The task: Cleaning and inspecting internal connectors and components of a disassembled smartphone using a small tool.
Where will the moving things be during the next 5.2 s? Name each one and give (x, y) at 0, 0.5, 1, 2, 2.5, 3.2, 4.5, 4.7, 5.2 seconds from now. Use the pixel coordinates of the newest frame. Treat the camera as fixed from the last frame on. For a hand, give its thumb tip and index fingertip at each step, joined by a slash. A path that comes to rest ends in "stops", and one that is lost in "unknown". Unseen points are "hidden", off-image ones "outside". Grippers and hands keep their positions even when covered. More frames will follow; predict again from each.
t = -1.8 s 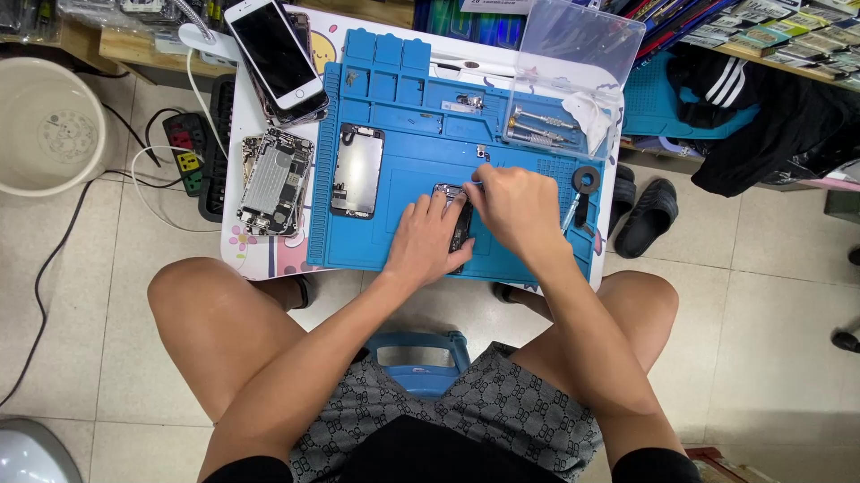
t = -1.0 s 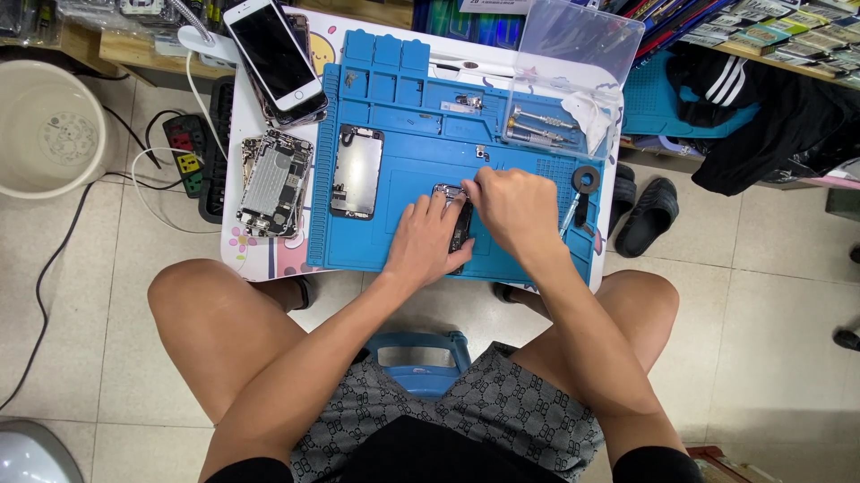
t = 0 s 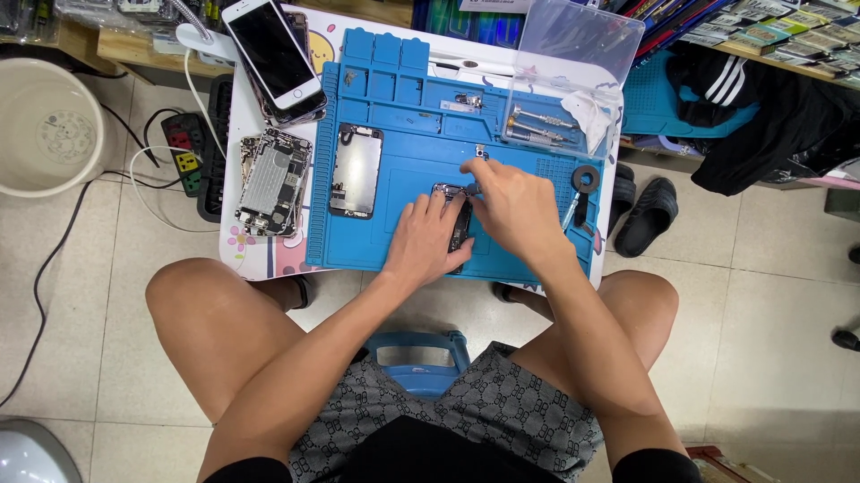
precision screwdriver: (470, 189) (467, 186) (465, 183) hidden hidden hidden (469, 188) (479, 187) (552, 142)
right hand: (475, 200)/(471, 175) (475, 183)/(491, 189) (471, 191)/(467, 180) (475, 185)/(481, 188) (479, 192)/(461, 176) (476, 192)/(461, 178) (477, 195)/(471, 183) (480, 196)/(473, 179) (545, 144)/(549, 125)

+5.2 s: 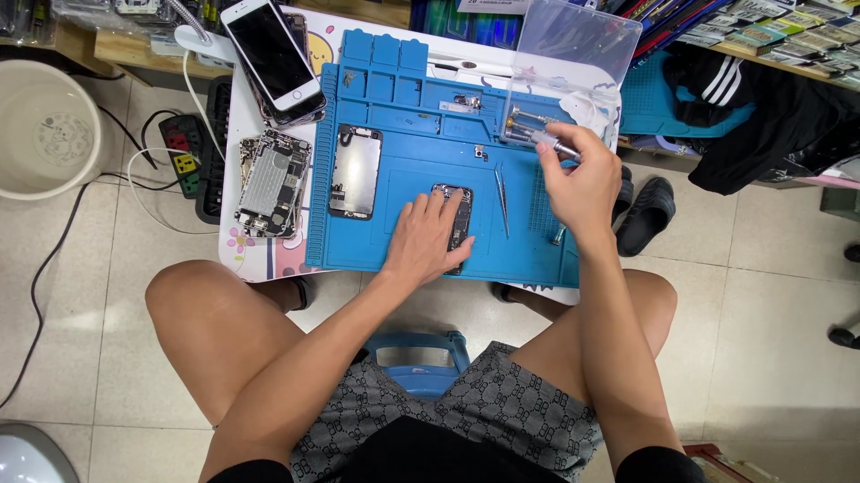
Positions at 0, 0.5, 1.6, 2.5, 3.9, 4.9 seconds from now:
precision screwdriver: (551, 142) (541, 124) (544, 101) stops
metal tweezers with perforated handle: (501, 201) (501, 201) (499, 188) (521, 197) (494, 199) (494, 206)
right hand: (544, 144)/(548, 126) (555, 137)/(550, 122) (500, 206)/(501, 188) (515, 194)/(514, 185) (478, 194)/(473, 193) (477, 195)/(469, 196)

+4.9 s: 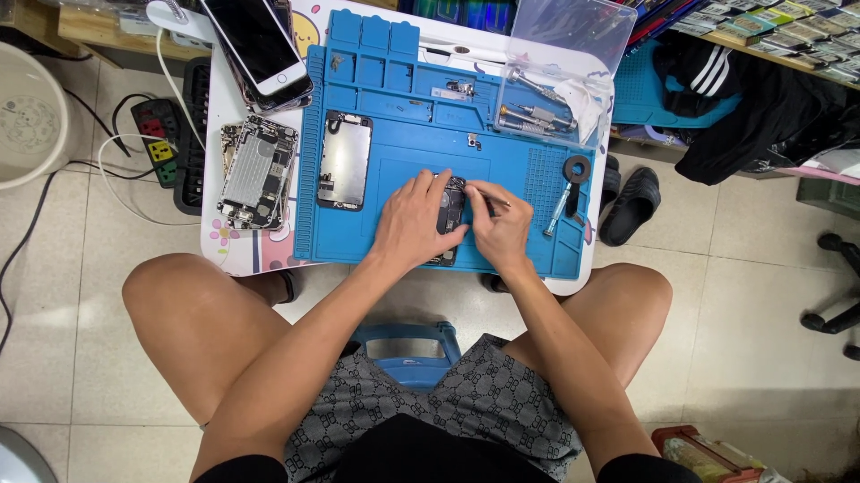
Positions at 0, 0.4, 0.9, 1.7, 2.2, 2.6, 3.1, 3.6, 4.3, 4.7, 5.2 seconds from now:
left hand: (464, 229)/(448, 175) (464, 231)/(450, 175) (452, 200)/(447, 175) (445, 181)/(452, 184) (450, 184)/(458, 188) (452, 187)/(462, 189) (452, 194)/(462, 188) (456, 194)/(462, 187) (455, 197)/(461, 194) (453, 198)/(458, 197) (452, 192)/(460, 187)

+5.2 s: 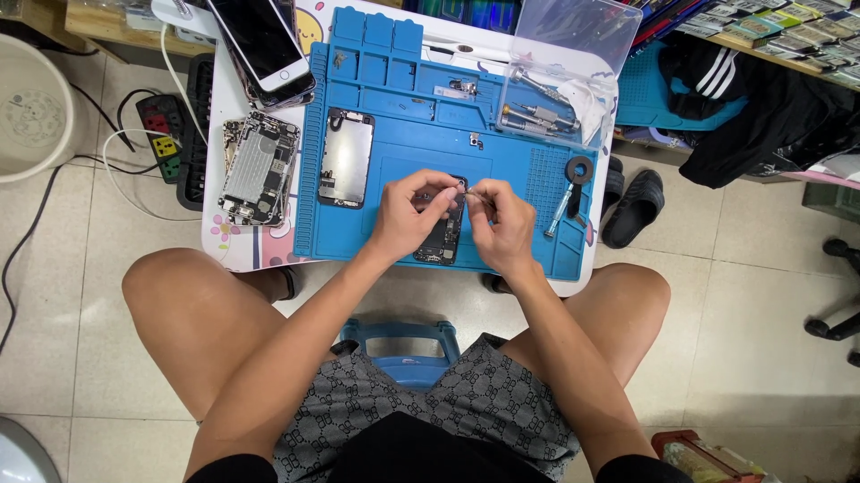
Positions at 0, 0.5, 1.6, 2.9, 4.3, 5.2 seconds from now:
metal tweezers with perforated handle: (481, 200) (470, 210) (484, 210) (506, 197) (488, 205) (489, 206)
left hand: (453, 191)/(461, 185) (460, 198)/(466, 184) (458, 194)/(467, 188) (442, 181)/(445, 176) stops
right hand: (472, 197)/(471, 198) (470, 193)/(463, 196) (467, 197)/(465, 198) (471, 195)/(475, 189) (454, 194)/(455, 191) (453, 193)/(453, 190)

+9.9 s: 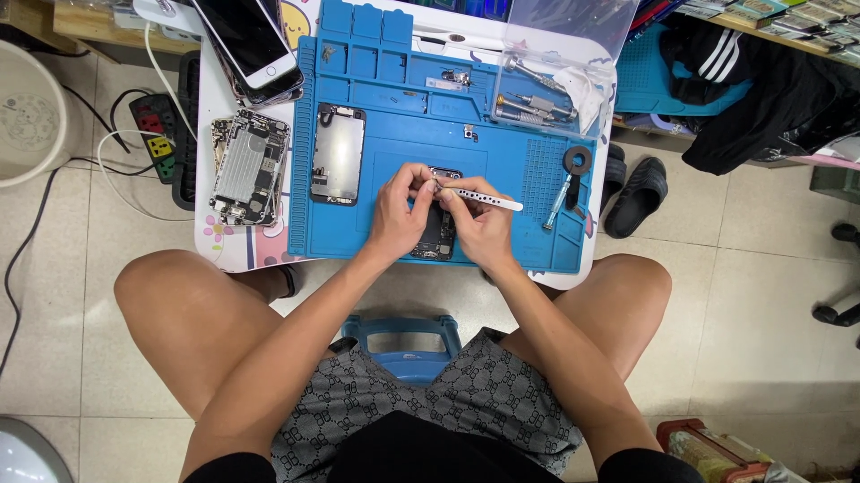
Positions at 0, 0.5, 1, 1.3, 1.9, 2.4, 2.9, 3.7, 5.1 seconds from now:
metal tweezers with perforated handle: (482, 197) (482, 196) (483, 195) (490, 194) (511, 209) (487, 211) (491, 206) (462, 211) (483, 213)
tiny phone component: (437, 184) (436, 184) (437, 183) (440, 183) (450, 188) (454, 181) hidden hidden (448, 183)
left hand: (431, 181)/(434, 181) (431, 180)/(434, 179) (431, 181)/(434, 179) (433, 180)/(435, 178) (450, 189)/(451, 184) (449, 183)/(451, 181) (443, 194)/(446, 181) (439, 199)/(442, 163) (446, 179)/(449, 169)
right hand: (445, 189)/(444, 185) (445, 188)/(442, 183) (445, 188)/(442, 184) (447, 187)/(446, 182) (471, 186)/(463, 181) (463, 182)/(457, 179) (468, 182)/(471, 178) (456, 177)/(461, 182) (449, 191)/(450, 185)

